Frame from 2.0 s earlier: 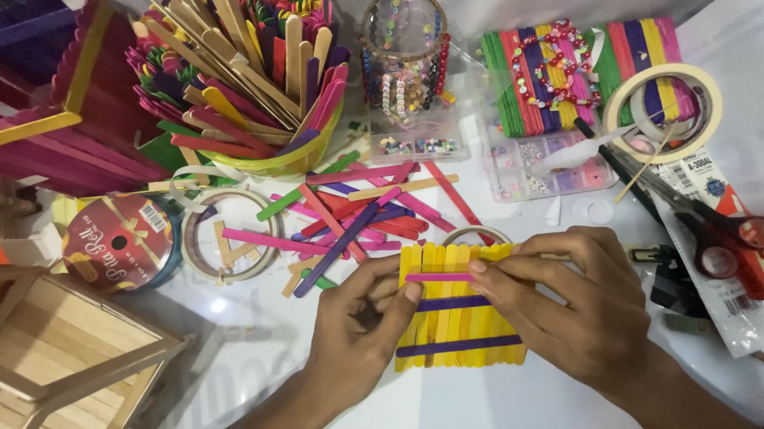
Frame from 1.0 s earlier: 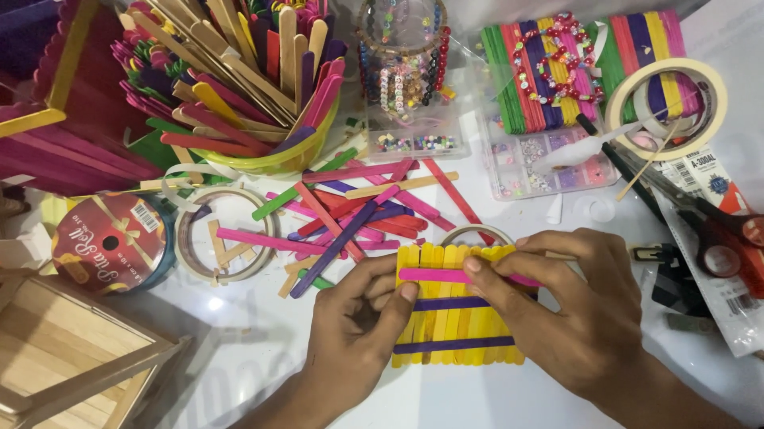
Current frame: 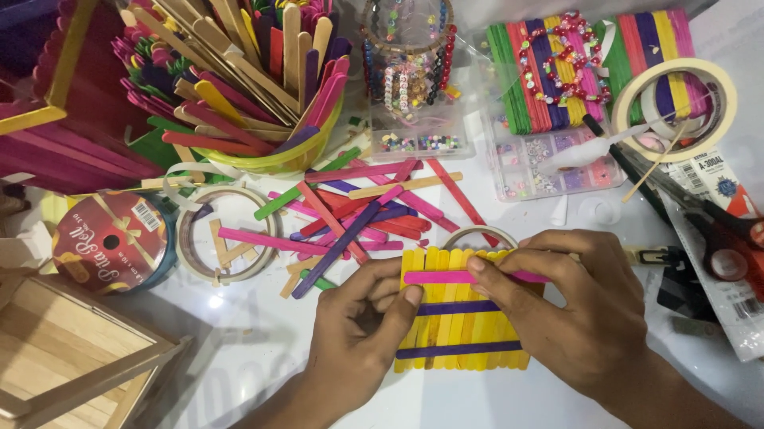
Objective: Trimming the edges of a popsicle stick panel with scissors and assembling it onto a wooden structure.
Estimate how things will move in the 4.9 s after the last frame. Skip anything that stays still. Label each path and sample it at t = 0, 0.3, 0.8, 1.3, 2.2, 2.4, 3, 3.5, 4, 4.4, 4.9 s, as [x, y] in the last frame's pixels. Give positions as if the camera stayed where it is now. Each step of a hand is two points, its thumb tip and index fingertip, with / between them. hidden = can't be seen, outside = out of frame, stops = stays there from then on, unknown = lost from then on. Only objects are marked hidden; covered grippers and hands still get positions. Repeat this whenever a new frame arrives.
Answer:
yellow popsicle stick panel: [463, 310] [463, 313] [460, 321] [456, 319] [463, 311] [456, 319] [471, 331] [472, 335] [476, 339] [470, 317] [472, 307]
pink popsicle stick: [472, 278] [472, 279] [466, 291] [463, 290] [465, 296] [458, 304] [476, 320] [476, 332] [479, 337] [474, 300] [478, 286]
left hand: [418, 292]/[428, 270] [421, 293]/[432, 272] [423, 299]/[423, 289] [422, 298]/[423, 290] [420, 318]/[408, 294] [421, 314]/[401, 332] [447, 332]/[430, 326] [463, 336]/[455, 319] [466, 342]/[463, 329] [440, 309]/[414, 335] [408, 296]/[406, 300]
right hand: [475, 262]/[483, 265] [473, 268]/[471, 267] [473, 272]/[468, 280] [479, 285]/[470, 285] [501, 295]/[504, 295] [508, 305]/[497, 298] [488, 323]/[481, 315] [475, 342]/[476, 331] [475, 349]/[478, 334] [505, 295]/[522, 304] [533, 281]/[549, 292]

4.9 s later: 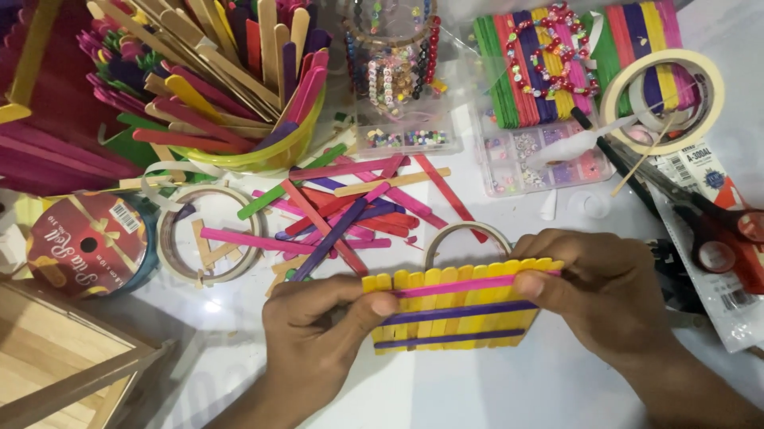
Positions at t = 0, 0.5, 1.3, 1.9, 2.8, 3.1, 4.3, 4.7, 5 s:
yellow popsicle stick panel: [457, 307] [441, 326] [394, 385] [391, 386] [389, 428] [390, 399] [425, 254] [392, 313] [449, 357]
pink popsicle stick: [463, 286] [438, 319] hidden hidden hidden hidden hidden hidden [405, 415]
left hand: [392, 297]/[391, 302] [430, 324]/[430, 328] outside [453, 423]/[486, 369] outside/[419, 375] [387, 423]/[332, 352] outside/[412, 310] [439, 374]/[438, 302] [402, 381]/[435, 321]
right hand: [519, 280]/[535, 291] [473, 337]/[471, 304] outside/[502, 404] [478, 340]/[445, 323] [438, 327]/[431, 315] [434, 355]/[437, 336] [500, 312]/[478, 304] [508, 316]/[496, 307] [538, 280]/[470, 234]

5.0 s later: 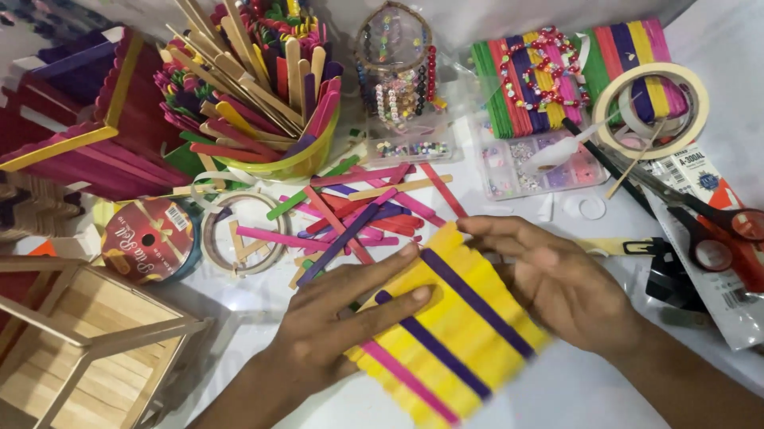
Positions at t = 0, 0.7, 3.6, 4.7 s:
yellow popsicle stick panel: [442, 328] [450, 343] [406, 304] [368, 285]
pink popsicle stick: [403, 375] [433, 383] [399, 349] [373, 328]
black-handled scissors: [690, 205] [690, 205] hidden [463, 277]
left hand: [397, 338]/[426, 291] [434, 318]/[449, 309] [376, 275]/[380, 285] [329, 260]/[355, 247]
right hand: [521, 264]/[467, 229] [466, 336]/[452, 261] [723, 233]/[696, 240] [499, 368]/[470, 275]

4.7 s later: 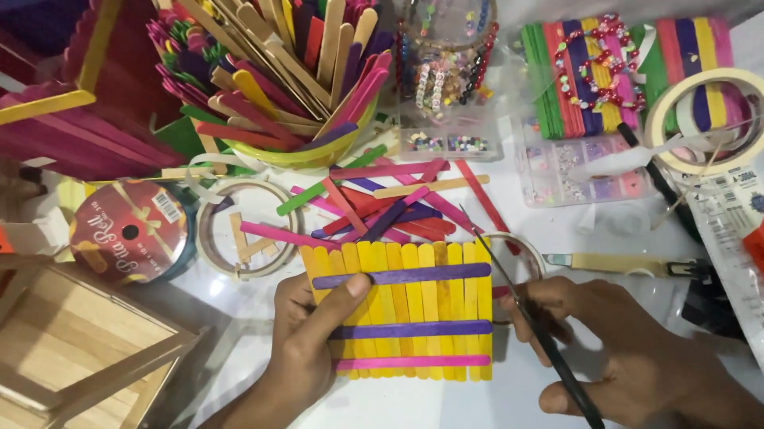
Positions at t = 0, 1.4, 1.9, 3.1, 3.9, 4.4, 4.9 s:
yellow popsicle stick panel: [406, 310] [415, 311] [414, 314] [418, 329] [415, 331] [439, 353] [445, 357]
pink popsicle stick: [412, 362] [415, 361] [416, 364] [418, 377] [416, 381] [426, 406] [426, 413]
black-handled scissors: [525, 312] [533, 310] [536, 316] [536, 323] [532, 321] [661, 257] [577, 286]
left hand: [362, 279]/[388, 262] [381, 284]/[383, 304] [388, 284]/[404, 278] [393, 298]/[404, 297] [387, 299]/[396, 298] [422, 316]/[419, 305] [413, 300]/[423, 298]
right hand: [537, 402]/[508, 296] [552, 395]/[518, 297] [558, 401]/[535, 294] [559, 414]/[541, 303] [542, 408]/[530, 311] [619, 369]/[584, 266] [586, 272]/[535, 308]

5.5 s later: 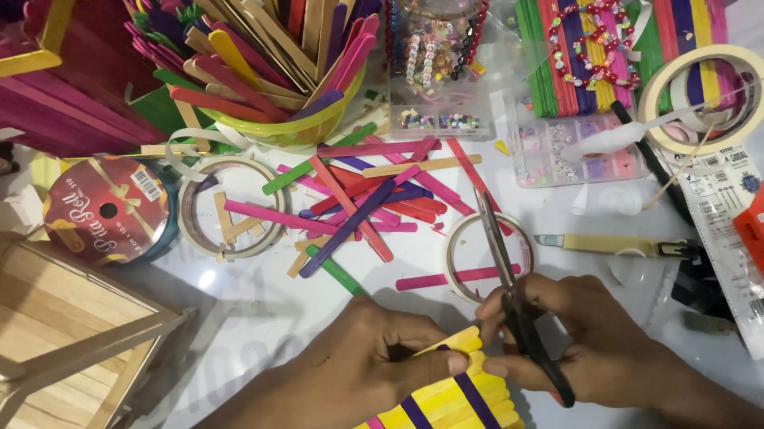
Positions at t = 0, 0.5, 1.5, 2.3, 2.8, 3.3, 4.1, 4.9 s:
yellow popsicle stick panel: [444, 393] [483, 395] [447, 373] [416, 384] stops
pink popsicle stick: [375, 423] [377, 418] [382, 407] [347, 412] [346, 415] [346, 416] [346, 414] [340, 416]
black-handled scissors: [511, 296] [571, 272] [597, 320] [568, 353] [555, 363] [551, 364] [548, 365] [545, 368]
left hand: [469, 356]/[409, 384] [452, 358]/[489, 361] [443, 327]/[443, 331] [443, 342]/[434, 328] [446, 342]/[439, 338] [449, 347]/[446, 339] [448, 349]/[447, 335] [445, 349]/[438, 344]
right hand: [486, 366]/[486, 318] [518, 343]/[519, 301] [571, 387]/[538, 301] outside/[607, 383] outside/[554, 392] outside/[550, 394] outside/[548, 395] outside/[550, 400]

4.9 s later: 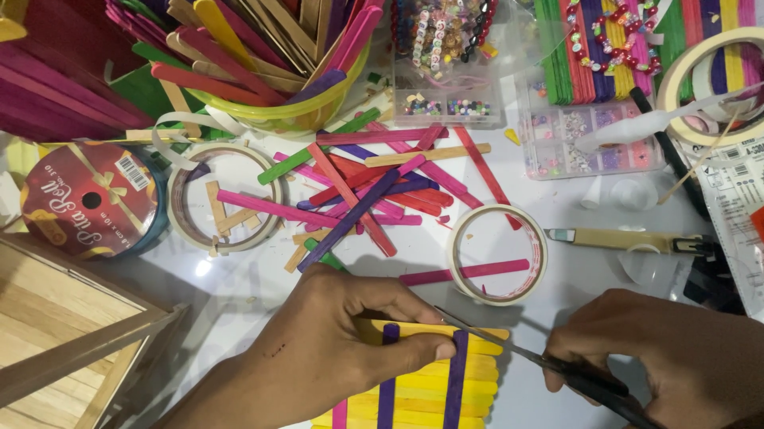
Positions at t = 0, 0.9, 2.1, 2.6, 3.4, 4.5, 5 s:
yellow popsicle stick panel: [415, 387] [414, 389] [474, 335] [428, 323] [408, 291] [337, 276] [339, 228]
pink popsicle stick: [339, 416] [338, 417] [448, 387] [388, 383] [374, 350] [283, 347] [265, 263]
black-handled scissors: [552, 365] [538, 360] [632, 236] [605, 331] [559, 327] [494, 325] [480, 337]
left hand: [450, 347]/[441, 341] [448, 347]/[436, 344] [439, 308]/[449, 281] [388, 277]/[392, 245] [372, 246]/[379, 217] [480, 385]/[496, 408] [452, 297]/[436, 272]
right hand: outside/[555, 397] outside/[540, 388] [558, 307]/[578, 280] [603, 424]/[596, 349] [575, 422]/[572, 359] [463, 425]/[481, 369] outside/[473, 375]

